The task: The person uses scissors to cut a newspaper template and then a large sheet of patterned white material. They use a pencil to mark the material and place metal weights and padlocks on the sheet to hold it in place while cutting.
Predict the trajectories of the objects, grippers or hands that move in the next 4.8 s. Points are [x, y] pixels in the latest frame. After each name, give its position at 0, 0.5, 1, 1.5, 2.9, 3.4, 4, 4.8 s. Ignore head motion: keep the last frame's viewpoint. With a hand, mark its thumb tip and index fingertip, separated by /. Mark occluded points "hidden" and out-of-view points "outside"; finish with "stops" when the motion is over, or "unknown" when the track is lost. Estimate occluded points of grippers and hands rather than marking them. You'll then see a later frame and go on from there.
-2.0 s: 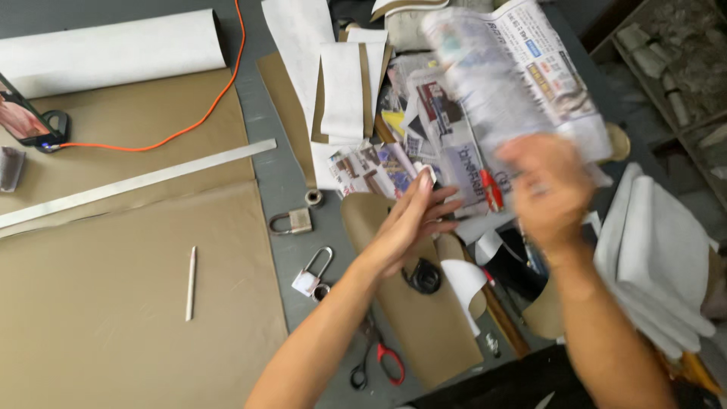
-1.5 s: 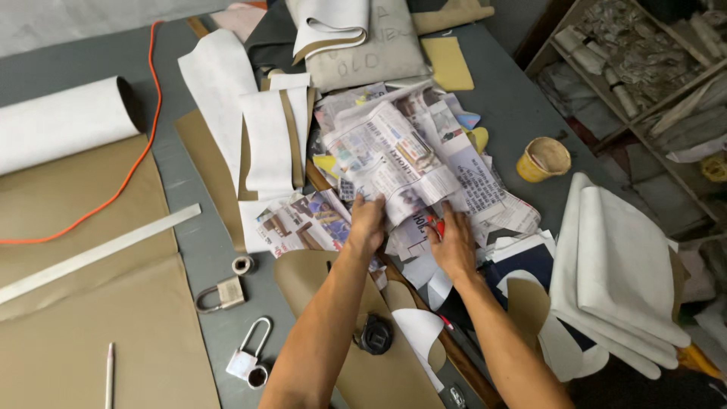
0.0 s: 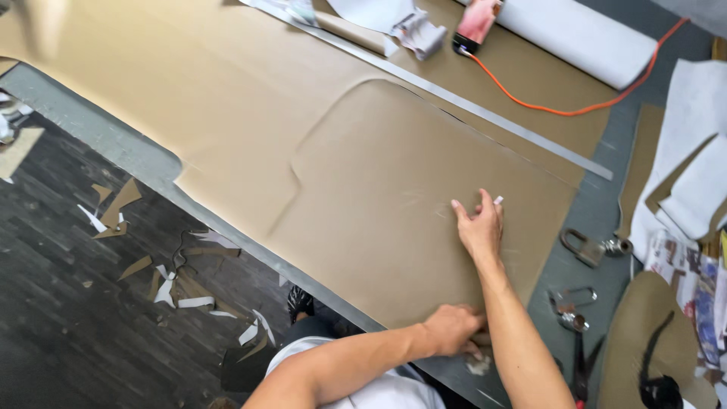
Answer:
white pencil: [498, 201] [489, 201] [565, 208] [466, 209] [444, 223] stops
cut white-backed tan panel: [415, 210] [410, 198] [401, 164] [227, 77] [220, 34] stops
large tan sheet with white rolled end: [193, 91] [193, 91] [193, 91] [193, 91] [193, 91] outside outside outside
smartphone on charging stand: [477, 23] [477, 23] [477, 23] [477, 23] [477, 23] [477, 23] [477, 23] outside
left hand: [475, 356]/[481, 325] [426, 271]/[428, 260] [314, 124]/[327, 107] [71, 47]/[62, 31] [210, 39]/[200, 21] unknown
right hand: [455, 206]/[482, 191] [477, 210]/[490, 196] [566, 205]/[582, 189] [452, 222]/[458, 209] [516, 37]/[519, 32] outside/[549, 3] [475, 43]/[512, 21] [497, 4]/[520, 2]

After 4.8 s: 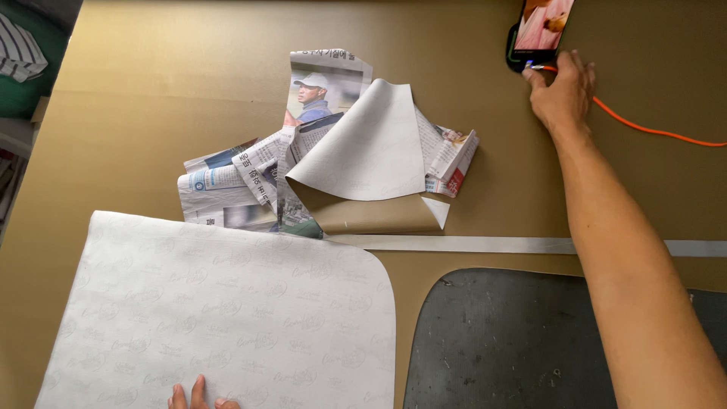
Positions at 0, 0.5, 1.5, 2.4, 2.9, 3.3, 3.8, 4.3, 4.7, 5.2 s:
white pencil: outside outside outside outside outside outside [685, 389] [658, 308] [650, 292] [664, 330]
cut white-backed tan panel: [227, 324] [227, 324] [220, 378] [263, 369] [263, 369] [263, 369] [280, 356] [295, 366] [292, 369] [292, 352]
large tan sheet with white rolled end: [250, 85] [250, 85] [250, 85] [250, 85] [264, 204] [62, 395] [62, 395] [165, 318] [187, 296] [194, 260]
smartphone on charging stand: [541, 31] [502, 13] stops
long metal ruler: [500, 244] [494, 248] [487, 185] stops
bunch of newspaper pieces and folded offcut: [329, 153] [330, 164] [161, 292] stops
left hand: [204, 385]/[189, 374] [221, 395]/[200, 380] [237, 402]/[209, 383] outside outside unknown
right hand: [526, 71]/[560, 49] [401, 256]/[387, 233] [361, 280]/[353, 252] outside outside [628, 385]/[687, 375] [682, 336]/[682, 333] [625, 243]/[630, 244] [616, 249]/[631, 242] [622, 277]/[635, 284]

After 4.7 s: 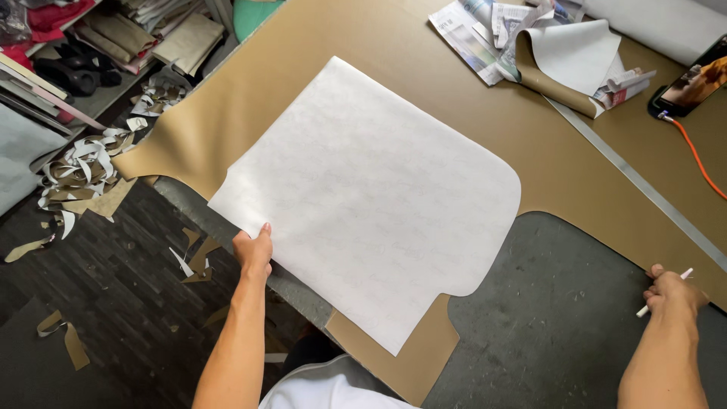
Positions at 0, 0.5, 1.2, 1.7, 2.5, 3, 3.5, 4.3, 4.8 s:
white pencil: [665, 293] [664, 309] [531, 382] outside [493, 362] [424, 359] [524, 247] [489, 345] [492, 348]
cut white-backed tan panel: [369, 202] [373, 194] [379, 199] [387, 209] [275, 127] [342, 226] [367, 205] [392, 194] [395, 204]
large tan sheet with white rolled end: [420, 77] [433, 63] [482, 101] stops
left hand: [268, 224]/[263, 235] [260, 217]/[255, 229] [265, 187]/[245, 192] [333, 141]/[303, 129] [278, 230]/[280, 226] [410, 349]/[422, 356] [349, 240]/[349, 212] [364, 221]/[357, 194] [368, 225]/[365, 196]
right hand: [654, 265]/[666, 267] [653, 277]/[658, 284] [535, 361]/[526, 360] outside [485, 360]/[481, 361] [462, 312]/[444, 319] [512, 240]/[524, 228] [474, 339]/[478, 348] [479, 341]/[485, 355]

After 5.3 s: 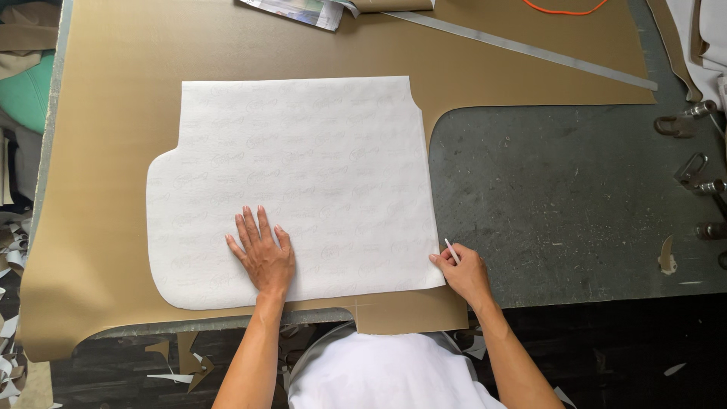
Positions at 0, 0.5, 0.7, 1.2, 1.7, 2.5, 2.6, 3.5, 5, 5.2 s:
white pencil: [452, 251] [452, 254] [451, 259] [457, 268] [448, 260] [451, 266] [451, 266] [449, 265] [452, 248] [454, 248]
cut white-backed tan panel: [295, 191] [293, 192] [297, 188] [307, 195] [305, 195] [296, 204] [296, 203] [293, 207] [310, 194] [313, 195]
left hand: [282, 230]/[260, 207] [280, 232]/[259, 209] [273, 233]/[256, 212] [214, 259]/[194, 241] [198, 259]/[180, 238] [185, 283]/[159, 269] [184, 284]/[159, 270] [182, 293]/[144, 291] [162, 259]/[143, 252] [164, 259]/[145, 253]
right hand: [432, 260]/[443, 266] [431, 261]/[441, 268] [431, 266]/[442, 273] [440, 272]/[450, 279] [430, 268]/[440, 272] [433, 274]/[444, 282] [432, 274]/[444, 282] [431, 275]/[443, 281] [433, 254]/[442, 261] [434, 253]/[443, 260]

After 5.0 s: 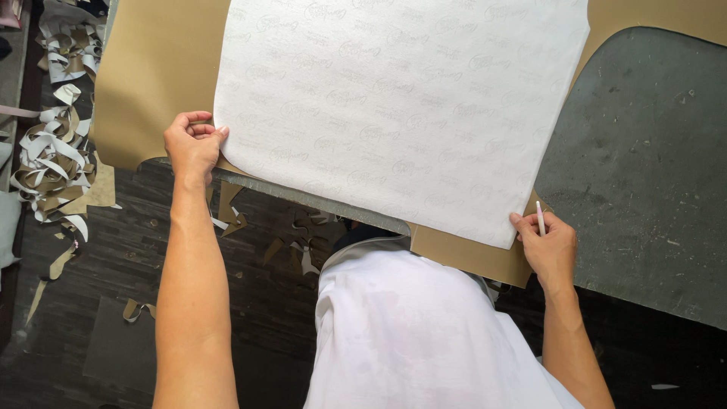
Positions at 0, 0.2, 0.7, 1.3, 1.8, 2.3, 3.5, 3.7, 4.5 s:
cut white-backed tan panel: [395, 102] [397, 104] [397, 106] [396, 96] [399, 79] [404, 91] [412, 91] [420, 85] [424, 87]
left hand: [227, 129]/[210, 117] [228, 131]/[212, 118] [229, 136]/[212, 122] [221, 150]/[207, 137] [225, 147]/[210, 135] [230, 126]/[214, 113] [233, 137]/[218, 123] [229, 147]/[215, 135] [231, 130]/[217, 118]

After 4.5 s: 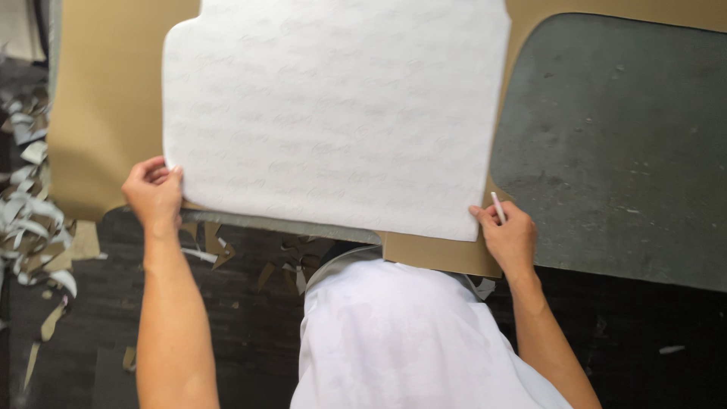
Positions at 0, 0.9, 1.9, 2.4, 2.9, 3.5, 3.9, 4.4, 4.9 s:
white pencil: [498, 208] [496, 199] [489, 215] outside outside outside [722, 169] outside [681, 224]
cut white-backed tan panel: [335, 108] [322, 102] [532, 9] stops
silver long-shackle padlock: hidden hidden outside outside outside outside [654, 140] [654, 140] [631, 130]
chrome socket weight: hidden hidden outside outside outside outside [687, 147] stops
dark socket weight: hidden hidden outside outside outside outside [653, 181] stops
left hand: [181, 168]/[165, 159] [178, 147]/[162, 139] [381, 160]/[369, 135] unknown
right hand: [473, 209]/[487, 220] [468, 203]/[483, 213] [474, 212]/[482, 221] outside outside [687, 173]/[716, 165] [689, 161]/outside outside [679, 210]/[700, 196]

